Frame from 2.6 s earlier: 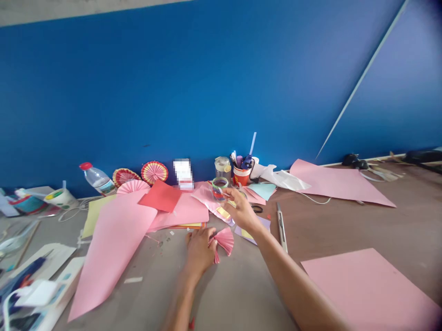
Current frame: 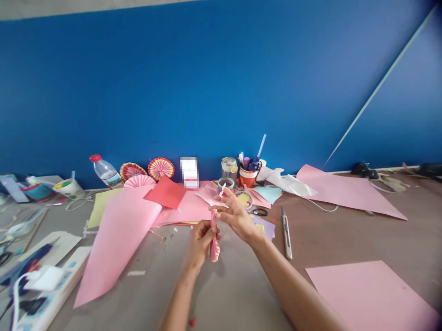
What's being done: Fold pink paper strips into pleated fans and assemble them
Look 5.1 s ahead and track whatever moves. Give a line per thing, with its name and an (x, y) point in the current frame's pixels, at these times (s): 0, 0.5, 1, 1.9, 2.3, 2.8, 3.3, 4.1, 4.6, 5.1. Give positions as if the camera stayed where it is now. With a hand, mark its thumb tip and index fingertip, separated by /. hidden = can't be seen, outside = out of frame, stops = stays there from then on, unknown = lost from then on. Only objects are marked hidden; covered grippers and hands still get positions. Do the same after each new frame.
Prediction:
pleated pink paper fan with red and yellow edge: (214, 236) (211, 239) (210, 242) (212, 245) (213, 248) (217, 252) (213, 254) (211, 251) stops
small white strip of tape: (222, 190) (227, 190) hidden hidden hidden hidden hidden (210, 225) (210, 226) (214, 228)
left hand: (218, 226)/(217, 228) (215, 224)/(214, 217) (211, 225)/(213, 220) (210, 231)/(216, 221) (210, 232)/(218, 224) (212, 236)/(218, 234) (207, 237)/(213, 237) (207, 237)/(211, 237) (210, 237)/(209, 240) (214, 238)/(219, 233)
right hand: (218, 215)/(222, 185) (222, 206)/(227, 187) (219, 224)/(215, 233) (217, 226)/(218, 231) (216, 227)/(217, 231) (216, 228)/(216, 231) (214, 228)/(214, 232) (219, 226)/(217, 223) (219, 218)/(217, 219) (221, 212)/(220, 212)

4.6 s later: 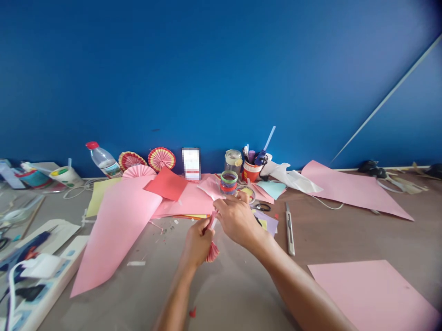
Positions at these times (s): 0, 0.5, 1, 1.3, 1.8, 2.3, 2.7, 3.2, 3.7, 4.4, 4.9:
pleated pink paper fan with red and yellow edge: (212, 246) (212, 248) (209, 231) (205, 229) (206, 230) stops
small white strip of tape: (213, 220) (217, 222) (208, 208) (206, 207) (203, 205) (202, 201) stops
left hand: (212, 231)/(211, 234) (216, 232)/(222, 227) (209, 218)/(212, 213) (208, 216)/(208, 214) (207, 216)/(204, 221) (203, 216)/(201, 222) stops
right hand: (223, 212)/(220, 213) (225, 205)/(223, 206) (218, 209)/(214, 216) (213, 214)/(211, 220) (210, 218)/(214, 222) (208, 217)/(212, 223) (208, 217)/(210, 222) stops

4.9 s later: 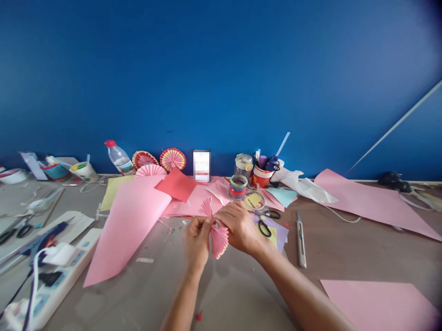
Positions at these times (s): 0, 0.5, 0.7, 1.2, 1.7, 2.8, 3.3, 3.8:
pleated pink paper fan with red and yellow edge: (218, 235) (217, 236) (215, 235) (213, 240) (207, 239) (210, 237) (208, 238) (224, 242)
small white strip of tape: (210, 204) (212, 202) (212, 203) (221, 211) (223, 212) (210, 207) (208, 207) hidden
left hand: (210, 218)/(211, 224) (209, 218)/(211, 224) (210, 217)/(212, 222) (219, 222)/(219, 230) (217, 221)/(216, 232) unknown
right hand: (220, 219)/(217, 224) (219, 218)/(218, 225) (220, 218)/(218, 226) (227, 223)/(225, 228) (229, 221)/(226, 223) (218, 229)/(216, 229) (224, 218)/(216, 219) (223, 213)/(224, 199)

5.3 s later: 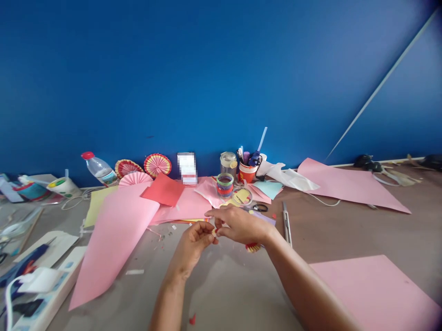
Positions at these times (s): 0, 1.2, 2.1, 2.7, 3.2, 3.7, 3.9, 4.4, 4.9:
left hand: (216, 233)/(214, 230) (202, 225)/(206, 219) (201, 225)/(205, 220) (202, 226)/(206, 222) (203, 225)/(207, 221) (205, 227)/(207, 222) (204, 227)/(209, 220) (203, 226)/(206, 220) (203, 227)/(205, 220)
right hand: (219, 230)/(206, 218) (209, 221)/(207, 229) (211, 222)/(208, 228) (211, 222)/(208, 229) (212, 222)/(208, 227) (213, 223)/(208, 229) (213, 222)/(210, 228) (213, 224)/(210, 223) (211, 224)/(209, 222)

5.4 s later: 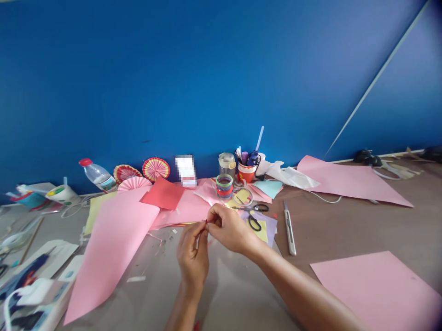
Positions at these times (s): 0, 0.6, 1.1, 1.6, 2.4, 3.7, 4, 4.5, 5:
right hand: (212, 228)/(211, 225) (210, 227)/(209, 225) (211, 230)/(208, 226) (208, 229)/(207, 225) (208, 226)/(208, 224) (216, 233)/(219, 240) (214, 232)/(213, 234) (213, 229)/(210, 233) (215, 231)/(215, 236)

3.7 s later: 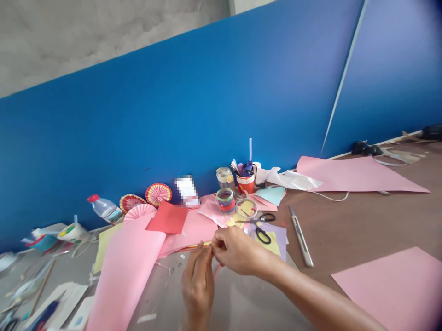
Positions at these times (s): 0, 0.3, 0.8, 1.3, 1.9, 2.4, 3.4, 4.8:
left hand: (209, 256)/(213, 248) (207, 253)/(209, 245) (206, 253)/(207, 246) (206, 255)/(210, 247) (201, 251)/(202, 248) (203, 252)/(206, 248) (209, 253)/(208, 247) (206, 249)/(206, 245)
right hand: (221, 253)/(224, 260) (218, 252)/(218, 254) (217, 249)/(215, 254) (219, 251)/(220, 256) (216, 244)/(213, 254) (211, 245)/(212, 253) (218, 251)/(215, 255) (208, 244)/(214, 246)

